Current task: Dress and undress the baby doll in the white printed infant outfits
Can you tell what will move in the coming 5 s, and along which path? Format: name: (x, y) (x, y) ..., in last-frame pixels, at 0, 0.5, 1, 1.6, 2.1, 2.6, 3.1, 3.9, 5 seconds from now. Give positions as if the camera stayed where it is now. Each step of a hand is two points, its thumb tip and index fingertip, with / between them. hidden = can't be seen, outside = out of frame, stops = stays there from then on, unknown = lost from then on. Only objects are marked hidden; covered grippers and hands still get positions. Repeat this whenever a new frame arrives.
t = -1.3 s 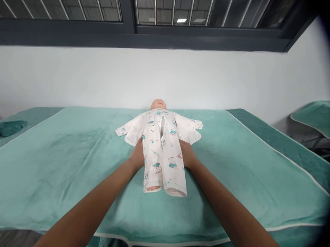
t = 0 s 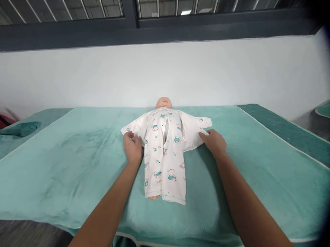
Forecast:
white printed baby shirt: (164, 122) (163, 123) (161, 124) (162, 125) (160, 126) (162, 125) (163, 124) (165, 126) (163, 130)
left hand: (135, 136)/(132, 133) (133, 139)/(130, 134) (135, 139)/(132, 134) (135, 138)/(133, 134) (133, 137)/(131, 133) (145, 128)/(143, 130) (171, 136)/(173, 137) (158, 105)/(161, 104) (160, 107)/(160, 110)
right hand: (200, 134)/(204, 134) (165, 138)/(169, 139) (167, 142)/(171, 132) (176, 143)/(178, 145) (163, 115)/(165, 110) (165, 115)/(165, 109) (167, 113)/(165, 109) (174, 112)/(173, 110) (164, 103)/(163, 107)

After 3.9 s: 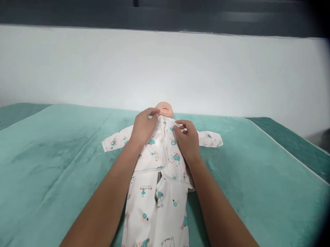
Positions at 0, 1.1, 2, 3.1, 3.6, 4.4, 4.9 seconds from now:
white printed baby shirt: (163, 144) (159, 148) (159, 148) (159, 149) (157, 150) (162, 148) (162, 148)
left hand: (155, 116)/(160, 113) (158, 117)/(157, 121) (160, 115)/(161, 117) (158, 119)/(159, 115) (153, 125)/(162, 123) (161, 130)/(162, 131) (162, 130)/(164, 130)
right hand: (177, 126)/(176, 123) (163, 113)/(162, 118) (160, 117)/(161, 119) (163, 122)/(160, 119) (158, 141)/(165, 138) (168, 132)/(167, 134) (169, 131)/(166, 132)

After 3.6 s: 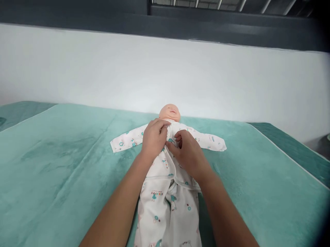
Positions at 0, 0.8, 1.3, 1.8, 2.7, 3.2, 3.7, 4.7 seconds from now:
white printed baby shirt: (168, 151) (173, 149) stops
left hand: (164, 126)/(172, 125) (173, 131)/(173, 133) (174, 131)/(175, 132) (176, 134)/(174, 134) (172, 134)/(173, 132) (171, 138)/(172, 138) (177, 150)/(174, 153) (181, 153)/(173, 151)
right hand: (169, 142)/(175, 140) (180, 133)/(177, 136) (180, 132)/(177, 133) (176, 136)/(175, 134) (171, 144)/(174, 131) (180, 156)/(187, 162) (180, 146)/(187, 155) (177, 145)/(183, 157)

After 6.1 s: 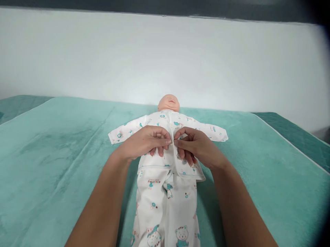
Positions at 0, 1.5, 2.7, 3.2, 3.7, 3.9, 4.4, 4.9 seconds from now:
left hand: (172, 141)/(170, 145) (175, 141)/(170, 148) (174, 140)/(173, 144) (173, 143)/(172, 137) (171, 134)/(171, 141) (166, 120)/(172, 122) (166, 122)/(172, 117) (168, 117)/(172, 110)
right hand: (175, 141)/(176, 141) (173, 149)/(174, 143) (173, 147)/(177, 142) (174, 147)/(177, 142) (195, 122)/(193, 136) (202, 118)/(195, 123) (180, 125)/(178, 115) (181, 124)/(179, 116)

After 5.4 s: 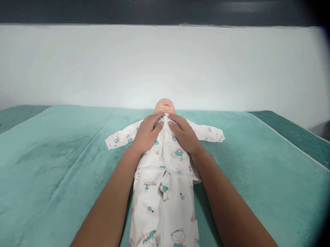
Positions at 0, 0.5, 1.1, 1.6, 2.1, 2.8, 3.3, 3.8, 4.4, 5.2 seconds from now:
white printed baby shirt: (166, 141) (167, 141) (166, 141) (166, 141) (165, 143) (168, 148) (168, 148) (168, 148) (168, 137) (165, 138)
white printed baby pants: (163, 208) (163, 208) (163, 208) (163, 208) (163, 208) (165, 198) (168, 200) (168, 196) stops
baby doll: (164, 158) (164, 158) (164, 158) (164, 158) (164, 158) (164, 158) (164, 158) (164, 158) (167, 150) (166, 152)
left hand: (162, 122)/(167, 114) (163, 122)/(166, 114) (148, 121)/(153, 119) (109, 144)/(112, 134) (102, 148)/(106, 136) outside outside outside (151, 146)/(147, 133) (146, 161)/(149, 163)
right hand: (171, 123)/(166, 117) (169, 122)/(163, 118) (183, 123)/(183, 120) (219, 137)/(221, 134) (222, 144)/(226, 138) outside outside outside/(229, 234) (189, 138)/(179, 136) (180, 160)/(182, 161)

